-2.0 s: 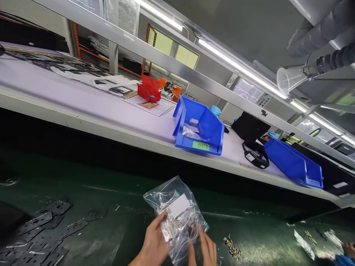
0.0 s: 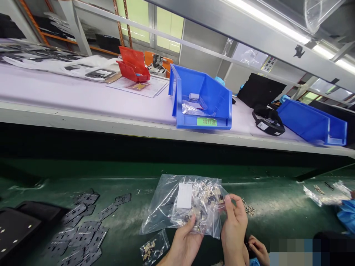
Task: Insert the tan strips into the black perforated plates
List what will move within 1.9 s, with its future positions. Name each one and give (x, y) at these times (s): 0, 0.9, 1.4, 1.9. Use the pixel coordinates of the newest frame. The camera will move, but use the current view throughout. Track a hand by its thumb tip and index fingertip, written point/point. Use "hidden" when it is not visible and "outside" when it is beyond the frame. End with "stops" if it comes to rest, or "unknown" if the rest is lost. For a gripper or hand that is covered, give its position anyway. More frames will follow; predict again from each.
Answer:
large clear bag with white label: (184, 205) (183, 206) (232, 155) (215, 111)
left hand: (196, 213)/(200, 203) (195, 213)/(199, 207) (225, 147)/(224, 135) (209, 127)/(199, 103)
right hand: (227, 198)/(228, 199) (219, 201)/(223, 192) unknown

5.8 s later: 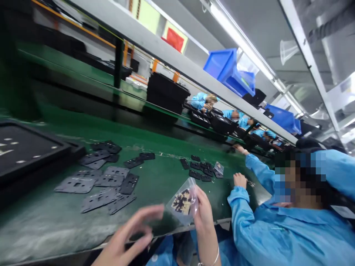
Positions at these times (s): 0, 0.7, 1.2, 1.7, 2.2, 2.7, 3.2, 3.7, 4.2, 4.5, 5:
small clear zip bag of strips: (183, 202) (175, 176) (171, 165) (170, 166) (170, 169) (169, 161) (176, 164) (172, 162) (172, 165) (173, 163) (170, 162)
left hand: (161, 225)/(163, 209) (171, 177)/(172, 175) (172, 164)/(167, 167) (174, 164)/(168, 169) (173, 162)/(169, 169) (161, 162)/(165, 166) (172, 160)/(176, 166) (173, 160)/(175, 164) (173, 163)/(176, 170) (173, 162)/(173, 169) (171, 159)/(171, 165)
right hand: (194, 187)/(188, 188) (178, 172)/(178, 179) (179, 159)/(179, 159) (167, 172)/(171, 172) (172, 168)/(173, 173) (173, 168)/(173, 174) (167, 172)/(165, 176) (180, 161)/(177, 165) (177, 165)/(176, 165) stops

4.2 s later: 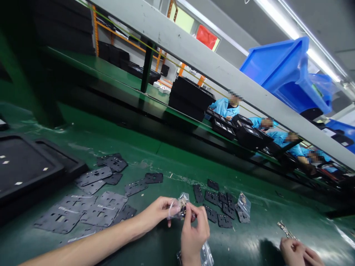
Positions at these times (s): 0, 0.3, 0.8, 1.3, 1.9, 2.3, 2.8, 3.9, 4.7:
small clear zip bag of strips: (179, 207) (181, 203) (178, 200) (175, 199) (181, 198) (185, 201) (190, 204) (191, 191) (179, 200)
left hand: (181, 209)/(184, 216) (181, 207)/(180, 213) (179, 204)/(179, 207) (178, 207)/(179, 209) (176, 202)/(176, 204) (184, 209)/(185, 208) (175, 215)/(181, 216) (181, 198)/(185, 193) (181, 202)/(179, 200)
right hand: (187, 209)/(185, 208) (183, 204)/(186, 201) (185, 204)/(187, 201) (184, 201)/(180, 201) (194, 199)/(192, 201) (197, 200)/(195, 200) (203, 208)/(200, 207) (196, 195)/(195, 200) (192, 197)/(191, 199)

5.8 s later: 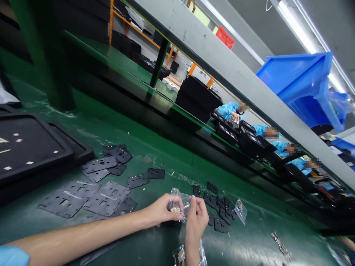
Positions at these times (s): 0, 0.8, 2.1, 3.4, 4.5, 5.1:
small clear zip bag of strips: (181, 203) (181, 208) (181, 204) (201, 199) outside (13, 154)
left hand: (184, 220)/(184, 214) (179, 211)/(190, 204) (184, 220)/(184, 213) (178, 205)/(185, 197) unknown
right hand: (193, 198)/(189, 202) (193, 195)/(187, 197) (193, 197)/(193, 193) (211, 200)/(211, 194) unknown

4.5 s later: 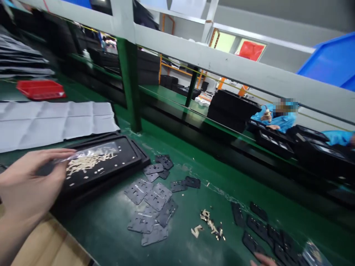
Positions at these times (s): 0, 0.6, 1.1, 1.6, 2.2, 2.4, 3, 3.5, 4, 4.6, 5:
small clear zip bag of strips: (89, 154) (113, 158) stops
small clear zip bag of tan pieces: hidden hidden outside (226, 235) (219, 240) (219, 241) (217, 227) (222, 230) (219, 214) (221, 210) (219, 221)
left hand: (73, 159)/(82, 154) (118, 184)/(124, 175) (165, 224)/(173, 196) (220, 228)/(216, 224) (219, 214)/(214, 224) (215, 227)/(211, 229) (222, 241)/(213, 234) (220, 235)/(211, 231) (207, 223)/(211, 232) (221, 222)/(224, 209) (222, 233)/(229, 220)

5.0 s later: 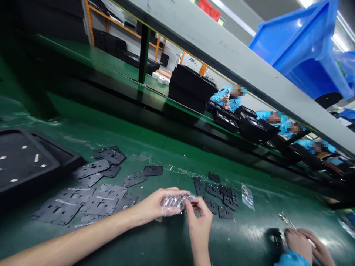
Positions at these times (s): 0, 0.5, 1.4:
small clear zip bag of tan pieces: (177, 204) (179, 200) (185, 189)
left hand: (182, 212)/(189, 197) (182, 209)/(186, 195) (169, 198)/(177, 192)
right hand: (186, 201)/(186, 207) (193, 198)/(191, 200) (198, 198)/(198, 199)

